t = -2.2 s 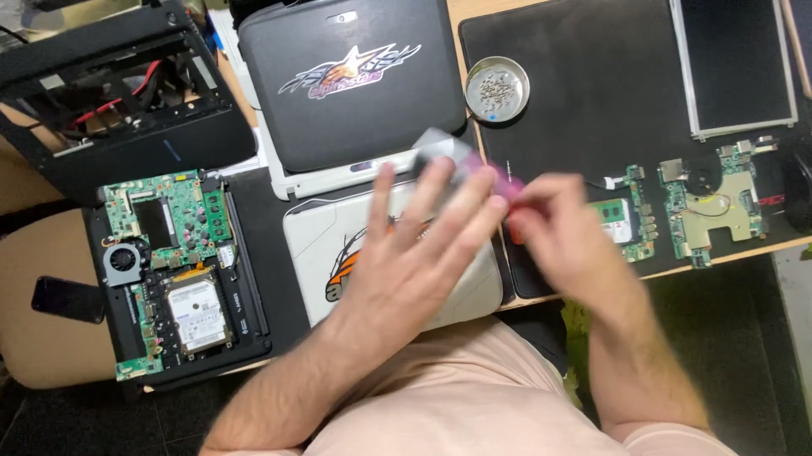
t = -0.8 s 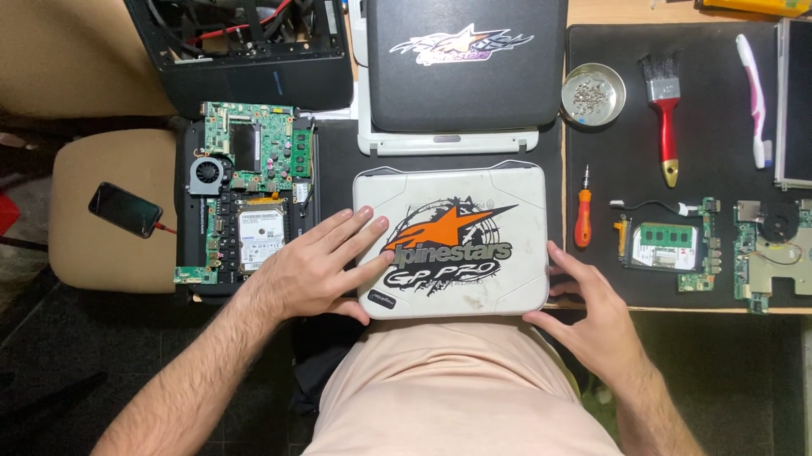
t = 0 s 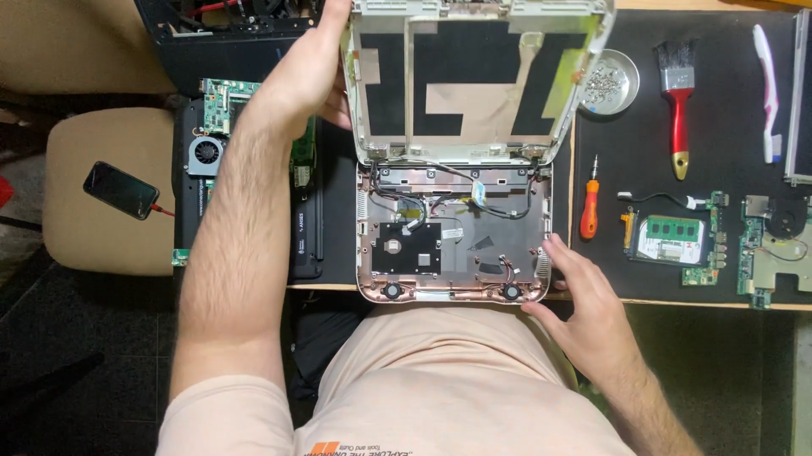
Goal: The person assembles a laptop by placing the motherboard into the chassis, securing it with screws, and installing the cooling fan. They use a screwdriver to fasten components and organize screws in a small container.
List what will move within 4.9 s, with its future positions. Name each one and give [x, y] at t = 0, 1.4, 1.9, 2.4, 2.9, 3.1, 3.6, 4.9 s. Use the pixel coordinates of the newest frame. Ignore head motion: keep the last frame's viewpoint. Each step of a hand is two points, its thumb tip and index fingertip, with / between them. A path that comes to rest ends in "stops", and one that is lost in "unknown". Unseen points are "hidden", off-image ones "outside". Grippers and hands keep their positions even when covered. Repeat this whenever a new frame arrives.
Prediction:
white laptop chassis with lid: [457, 177] [473, 171] stops
green motherboard with black patch: [228, 104] [228, 104] [228, 104] [269, 137] [257, 132] [241, 122] [416, 251] [358, 271]
left hand: outside/[380, 84] [366, 243]/[378, 240] [354, 237]/[356, 218] [256, 126]/[216, 122] [223, 109]/[228, 116] [198, 101]/[210, 103] [406, 201]/[415, 200] [363, 327]/[338, 258]
right hand: [525, 309]/[545, 243] [544, 262]/[544, 245] [546, 250]/[537, 276] [527, 252]/[528, 256] [519, 255]/[520, 259] [520, 256]/[521, 261] [487, 258]/[461, 221] [477, 237]/[451, 220]

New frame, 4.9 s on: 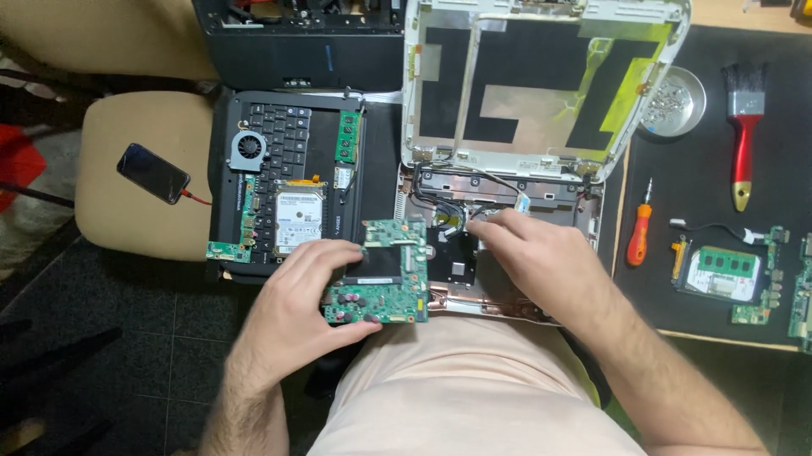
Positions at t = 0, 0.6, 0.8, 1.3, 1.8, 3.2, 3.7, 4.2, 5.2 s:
green motherboard with black patch: [381, 272] [390, 279] [393, 280] [389, 281] [393, 283] stops
left hand: [379, 327]/[359, 256] [389, 331]/[380, 271] [392, 332]/[383, 272] [385, 329]/[375, 275] [385, 330]/[379, 277] [382, 328]/[380, 274] [380, 329]/[382, 275] stops
right hand: [500, 245]/[475, 225] [502, 237]/[458, 216] [493, 236]/[466, 224] [492, 233]/[476, 230] [487, 241]/[471, 225] [477, 207]/[453, 204] [467, 209]/[454, 202] [462, 229]/[456, 220] [463, 223]/[460, 220]

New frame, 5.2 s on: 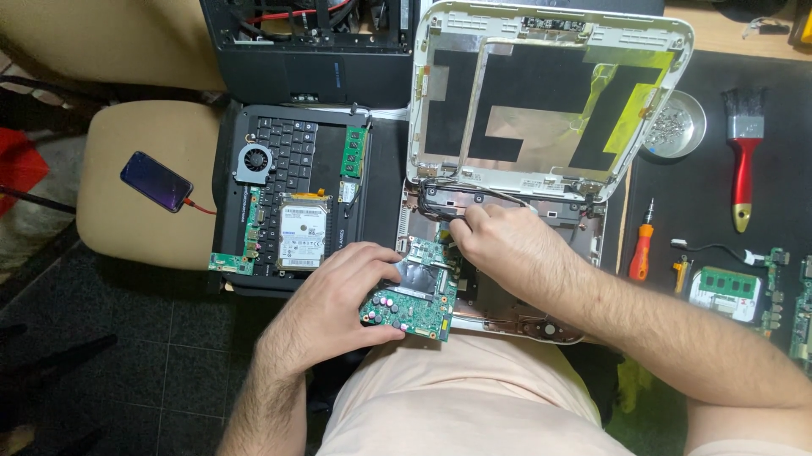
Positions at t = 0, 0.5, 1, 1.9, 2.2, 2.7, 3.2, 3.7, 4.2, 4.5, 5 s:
green motherboard with black patch: [415, 290] [420, 286] [443, 279] [447, 266] [449, 264] [447, 262] [446, 258] [451, 258] [452, 255] [454, 253] [447, 250]
left hand: [401, 335]/[401, 281] [406, 333]/[404, 281] [429, 332]/[424, 275] [438, 313]/[427, 261] [443, 309]/[433, 256] [441, 302]/[432, 251] [445, 283]/[433, 250] [456, 296]/[440, 251] [452, 283]/[442, 248] [449, 287]/[439, 245] [431, 265]/[425, 227]
right hand: [474, 233]/[472, 230] [473, 224]/[472, 222] [476, 222]/[474, 214] [482, 223]/[474, 206] [481, 227]/[471, 211] [480, 239]/[468, 221] [496, 256]/[476, 246] [506, 319]/[516, 310] [512, 302]/[513, 300] [503, 300]/[506, 286] [489, 326]/[482, 282]

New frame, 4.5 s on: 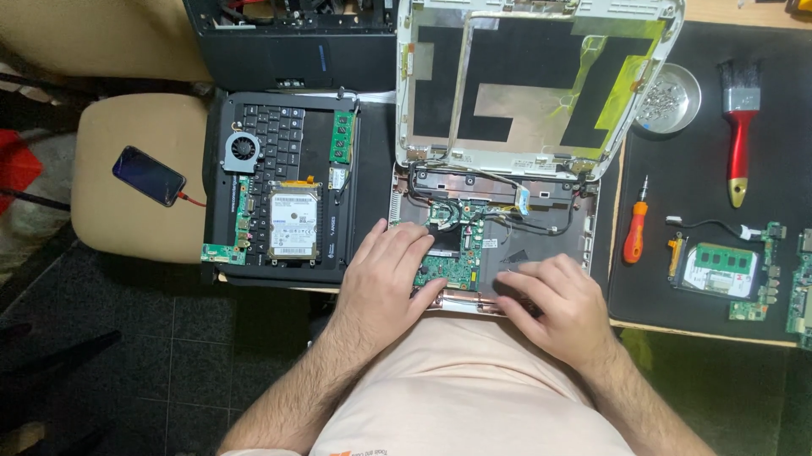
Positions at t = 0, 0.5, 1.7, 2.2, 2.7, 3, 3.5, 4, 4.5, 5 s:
orange-red screwdriver: [636, 227] [636, 227] [663, 236] [600, 272] [621, 237] [609, 243] stops
left hand: [443, 280]/[431, 238] [423, 258]/[415, 220] [449, 268]/[427, 213] [451, 267]/[433, 214] [425, 251]/[416, 219] [412, 256]/[412, 242] [415, 270]/[398, 278] [412, 269]/[410, 269] [450, 307]/[417, 289] [449, 301]/[402, 299]
right hand: [497, 292]/[499, 277] [482, 318]/[475, 275] [679, 256]/[678, 231] [603, 269]/[608, 261] [620, 269]/[609, 243] [606, 264]/[606, 244] [561, 290]/[570, 318] [549, 297]/[551, 292] [646, 169]/[658, 139] [635, 147]/[651, 139]

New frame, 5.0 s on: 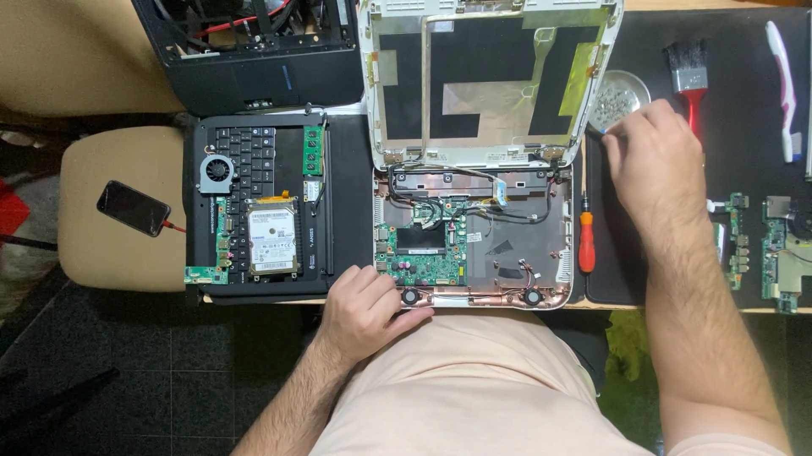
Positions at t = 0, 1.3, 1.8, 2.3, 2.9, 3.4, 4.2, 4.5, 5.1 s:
orange-red screwdriver: [586, 237] [593, 223] [598, 205] [603, 187] hidden hidden hidden hidden [594, 260]
round metal dish of screws: [618, 101] [605, 138] [606, 138] [599, 151] [603, 212] stops
left hand: [435, 309]/[388, 312] [403, 265]/[382, 278] [406, 266]/[382, 283] [405, 264]/[380, 283] [405, 263]/[380, 282] [405, 261]/[380, 280] [405, 261]/[380, 282] [436, 318]/[391, 309] [436, 308]/[392, 314]
right hand: [601, 142]/[615, 132] [592, 230]/[588, 201] [613, 180]/[594, 177] [584, 187]/[593, 182] [592, 235]/[570, 236] [576, 231]/[585, 217] [590, 252]/[577, 232] [604, 265]/[591, 228] [584, 255]/[580, 252]

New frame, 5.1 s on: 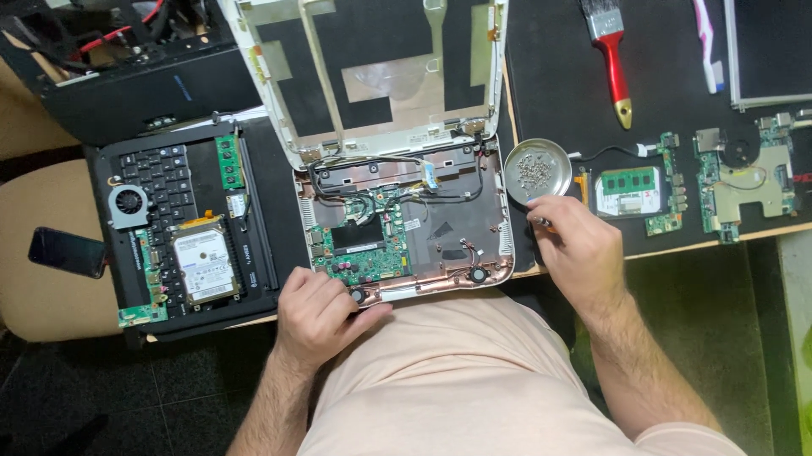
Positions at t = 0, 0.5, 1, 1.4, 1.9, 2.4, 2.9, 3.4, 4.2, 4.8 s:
orange-red screwdriver: [543, 223] [590, 221] [601, 193] [590, 193] [591, 192] [568, 191] [484, 222] [481, 228] [480, 227] [433, 255]
left hand: [391, 301]/[347, 316] [363, 279]/[341, 291] [365, 275]/[343, 290] [366, 275]/[344, 289] [367, 275]/[345, 289] [364, 262]/[344, 284] [426, 259]/[426, 241] [423, 259]/[420, 256] [414, 273]/[409, 259] [406, 294]/[397, 275]
right hand: [534, 219]/[529, 217] [582, 217]/[593, 177] [567, 186]/[617, 168] [562, 181]/[601, 166] [564, 181]/[603, 165] [561, 186]/[584, 171] [467, 227]/[496, 194] [462, 236]/[491, 201] [459, 235]/[487, 198] [419, 263]/[427, 231]

